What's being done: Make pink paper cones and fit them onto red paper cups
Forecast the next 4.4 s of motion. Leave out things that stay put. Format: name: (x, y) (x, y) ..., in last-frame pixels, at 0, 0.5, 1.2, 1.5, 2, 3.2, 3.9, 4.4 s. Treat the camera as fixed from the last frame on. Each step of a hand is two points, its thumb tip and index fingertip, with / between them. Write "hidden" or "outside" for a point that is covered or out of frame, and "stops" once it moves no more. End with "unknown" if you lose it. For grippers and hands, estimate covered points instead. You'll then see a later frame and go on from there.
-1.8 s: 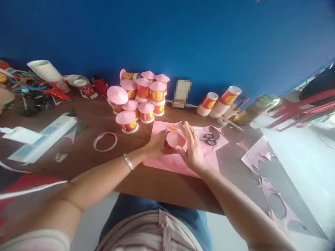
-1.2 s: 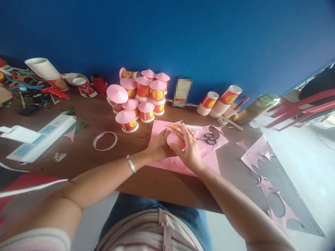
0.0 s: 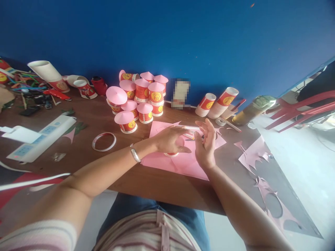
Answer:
red paper cup with pink cone top: (172, 149) (172, 148) (173, 146) (172, 147) (172, 147) (172, 146) (173, 138) (172, 137)
left hand: (191, 153)/(199, 135) (189, 155)/(197, 136) (179, 150)/(186, 130) (177, 151)/(183, 127) (170, 128)/(172, 122) unknown
right hand: (196, 133)/(205, 118) (193, 134)/(200, 119) (181, 135)/(183, 124) (188, 136)/(189, 123) (171, 146)/(176, 127) (170, 145)/(179, 123) (184, 134)/(188, 125) (188, 134)/(190, 125)

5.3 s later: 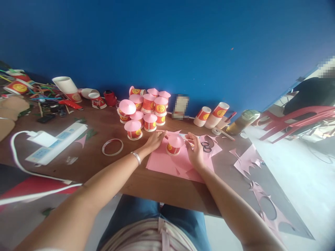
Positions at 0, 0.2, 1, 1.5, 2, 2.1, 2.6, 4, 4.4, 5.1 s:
right hand: (186, 141)/(187, 134) (186, 141)/(187, 134) (185, 143)/(184, 135) (186, 143)/(183, 135) (185, 145)/(183, 135) (186, 145)/(184, 135) (189, 140)/(187, 133) (176, 143)/(184, 129) (181, 142)/(186, 129) (180, 143)/(185, 129)

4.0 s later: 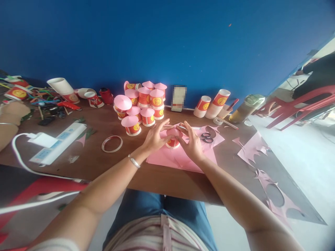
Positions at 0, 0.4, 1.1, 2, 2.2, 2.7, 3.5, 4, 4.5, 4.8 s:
left hand: (176, 137)/(171, 120) (167, 128)/(166, 118) (177, 145)/(173, 129) (177, 148)/(177, 131) (176, 146)/(175, 132) (177, 148)/(175, 132) (174, 144)/(169, 121) (186, 140)/(185, 122) (187, 143)/(186, 127) (178, 139)/(176, 121)
right hand: (175, 136)/(182, 121) (180, 133)/(184, 120) (179, 135)/(184, 121) (172, 139)/(180, 119) (170, 140)/(179, 120) (170, 139)/(179, 121) (185, 133)/(188, 120) (188, 134)/(191, 120) (187, 133)/(189, 121) (185, 135)/(189, 120)

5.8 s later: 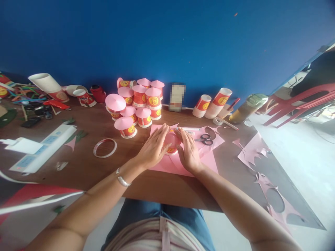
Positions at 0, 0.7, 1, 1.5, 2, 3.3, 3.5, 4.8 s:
left hand: (169, 145)/(171, 126) (168, 143)/(170, 125) (168, 142)/(170, 126) (168, 141)/(171, 125) (172, 144)/(171, 125) (173, 145)/(170, 126) (166, 137)/(166, 123) (168, 140)/(166, 126)

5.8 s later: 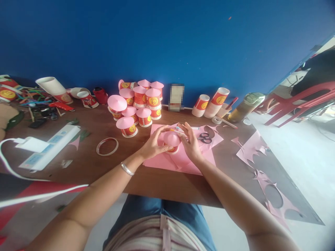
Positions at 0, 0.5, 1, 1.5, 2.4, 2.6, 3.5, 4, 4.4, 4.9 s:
red paper cup with pink cone top: (172, 142) (170, 139) (157, 136) (139, 138) (106, 141) (102, 139) (115, 130) (127, 129) stops
red paper cup with pink cone top: (127, 126) (127, 126) (127, 126) (127, 126) (127, 126) (127, 126) (141, 130) (142, 107) stops
left hand: (173, 148)/(170, 126) (176, 148)/(173, 131) (163, 144)/(158, 131) (145, 143)/(139, 132) (116, 146)/(106, 136) (112, 143)/(103, 133) (121, 136)/(116, 126) (130, 133)/(126, 125) (130, 137)/(126, 128) (119, 137)/(115, 126)
right hand: (180, 133)/(184, 122) (183, 133)/(185, 123) (181, 134)/(185, 125) (179, 136)/(180, 128) (149, 142)/(145, 132) (137, 141)/(135, 126) (137, 136)/(144, 127) (137, 112)/(146, 105) stops

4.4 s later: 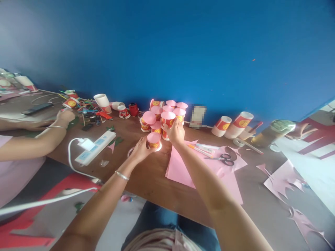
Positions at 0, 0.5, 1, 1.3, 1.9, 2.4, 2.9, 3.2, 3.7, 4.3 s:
red paper cup with wide pink cone top: (149, 120) (149, 120) (149, 120) (148, 120) (145, 114) (142, 108) (144, 112) (145, 113) (153, 114) (156, 116)
left hand: (155, 147)/(152, 138) (147, 146)/(144, 135) (142, 129)/(137, 119) (149, 126)/(144, 113) (148, 119)/(141, 111) (147, 112)/(143, 108) (146, 115)/(142, 113) (148, 116)/(143, 114) (156, 118)/(153, 115) (159, 122)/(155, 120)
right hand: (164, 125)/(172, 117) (165, 126)/(172, 119) (167, 126)/(174, 119) (172, 135)/(176, 126) (180, 152)/(178, 144) (180, 154)/(178, 146) (181, 156)/(177, 149) stops

